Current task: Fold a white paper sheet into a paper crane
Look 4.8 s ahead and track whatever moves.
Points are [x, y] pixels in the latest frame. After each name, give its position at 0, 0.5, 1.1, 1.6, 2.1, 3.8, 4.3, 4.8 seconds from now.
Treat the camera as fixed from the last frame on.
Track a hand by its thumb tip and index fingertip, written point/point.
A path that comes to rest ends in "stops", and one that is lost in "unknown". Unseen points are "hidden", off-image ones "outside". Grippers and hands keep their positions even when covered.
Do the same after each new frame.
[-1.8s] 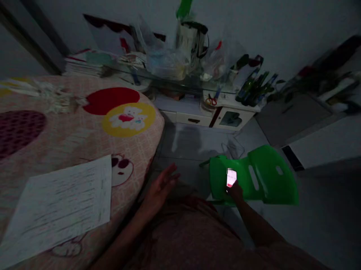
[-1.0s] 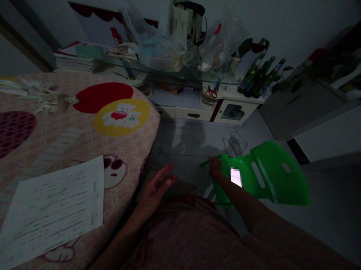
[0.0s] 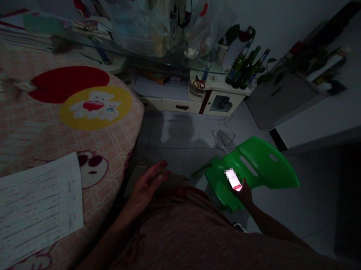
left hand: [164, 174]/[165, 162] [165, 174]/[166, 163] [165, 179]/[167, 167] [127, 207]/[135, 203] outside/[9, 229] unknown
right hand: [231, 187]/[244, 178] [231, 188]/[243, 180] [227, 185]/[234, 180] [180, 182]/[181, 187] [152, 179]/[152, 183] outside outside outside

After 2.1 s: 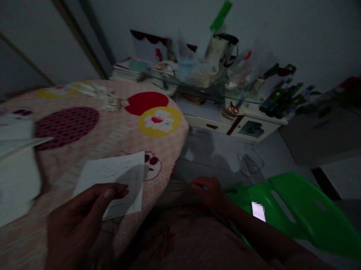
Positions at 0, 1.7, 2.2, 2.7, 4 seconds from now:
stack of written papers: [16, 173] outside outside outside outside
left hand: [108, 191]/[114, 193] outside outside outside outside
right hand: [192, 186]/[190, 190] [3, 176]/[14, 178] [43, 158]/[34, 160] [48, 150]/[38, 151] outside

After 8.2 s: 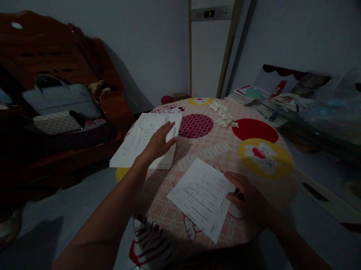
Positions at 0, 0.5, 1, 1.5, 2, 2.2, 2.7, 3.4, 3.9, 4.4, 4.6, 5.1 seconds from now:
square white sheet with writing: [203, 195] [211, 183] [222, 166] [209, 170] [210, 160] [208, 154] [207, 156] [207, 154] [211, 169] [209, 160] [208, 159] [207, 158]
left hand: [177, 139]/[175, 125] [196, 150]/[197, 143] [205, 165]/[209, 156] [197, 160]/[200, 139] [197, 172]/[201, 159] [194, 163]/[193, 149] [191, 162]/[197, 158] [188, 170]/[193, 171] [192, 180]/[200, 174] [194, 166]/[189, 172] [194, 163]/[189, 167] [194, 160]/[188, 163]
right hand: [229, 197]/[224, 176] [239, 168]/[240, 159] [197, 186]/[190, 183] [228, 171]/[217, 158] [230, 166]/[224, 161] [222, 155]/[221, 149] [224, 156]/[219, 154] [232, 161]/[229, 163] [234, 174]/[228, 176] [225, 162]/[231, 168] [224, 161]/[229, 165] [223, 158]/[227, 163]

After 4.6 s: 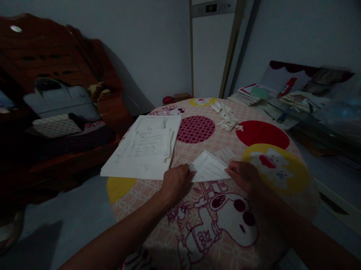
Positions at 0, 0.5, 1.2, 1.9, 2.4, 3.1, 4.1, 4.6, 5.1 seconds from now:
square white sheet with writing: [208, 168] [207, 167] [208, 166] [216, 165] [211, 162] [217, 165] [206, 167] [204, 168] [208, 167]
left hand: [193, 172]/[187, 176] [192, 168]/[186, 171] [192, 168]/[187, 168] [198, 177]/[215, 173] [198, 178]/[215, 173] [198, 178]/[215, 173] [183, 187]/[194, 182] [165, 194]/[178, 184] [196, 179]/[194, 158]
right hand: [227, 169]/[233, 175] [226, 165]/[230, 171] [225, 164]/[229, 170] [243, 164]/[241, 164] [221, 174]/[218, 175] [249, 171]/[246, 172] [222, 174]/[223, 174] [223, 174]/[222, 174] [225, 171]/[223, 162]

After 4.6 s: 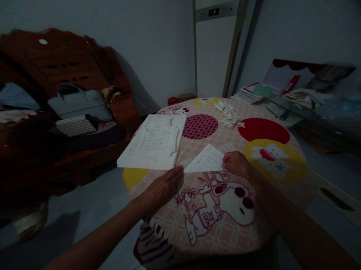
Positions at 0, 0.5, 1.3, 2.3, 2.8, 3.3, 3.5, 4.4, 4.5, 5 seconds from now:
square white sheet with writing: [208, 160] [211, 160] [210, 158] [220, 187] [219, 191] [220, 174] [222, 185] [218, 174] stops
left hand: [172, 183]/[184, 175] [200, 171]/[198, 152] [200, 169]/[195, 149] [202, 193]/[215, 189] [201, 198]/[216, 191] [209, 190]/[212, 187] [208, 203]/[230, 188] [200, 174]/[201, 166] stops
right hand: [225, 166]/[224, 166] [227, 164]/[225, 156] [235, 158]/[234, 157] [250, 200]/[239, 197] [242, 201]/[230, 196] [239, 184]/[241, 192] [242, 192]/[236, 193] [240, 181]/[232, 177] stops

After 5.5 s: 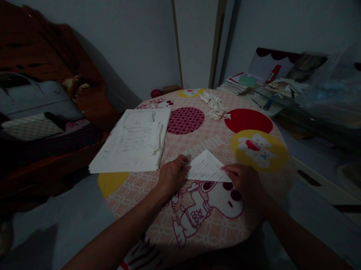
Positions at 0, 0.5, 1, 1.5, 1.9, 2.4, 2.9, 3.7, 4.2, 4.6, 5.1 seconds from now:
square white sheet with writing: [206, 169] [210, 167] [208, 162] [208, 162] [214, 169] [209, 165] [204, 168] [206, 168] [213, 169] [215, 170] [210, 176]
left hand: [187, 168]/[187, 163] [193, 174]/[207, 169] [193, 178]/[210, 175] [194, 178]/[210, 175] [194, 178]/[210, 175] [194, 181]/[210, 181] [170, 184]/[186, 180] [187, 183]/[186, 157] [202, 178]/[203, 149] [200, 169]/[207, 157] [191, 188]/[199, 182]
right hand: [228, 172]/[221, 169] [229, 171]/[221, 169] [217, 176]/[213, 179] [214, 181]/[215, 183] [239, 184]/[245, 187] [219, 181]/[220, 180] [219, 181]/[221, 181] [233, 175]/[232, 170] [237, 182]/[234, 176] [238, 184]/[238, 187] [236, 198]/[226, 194]

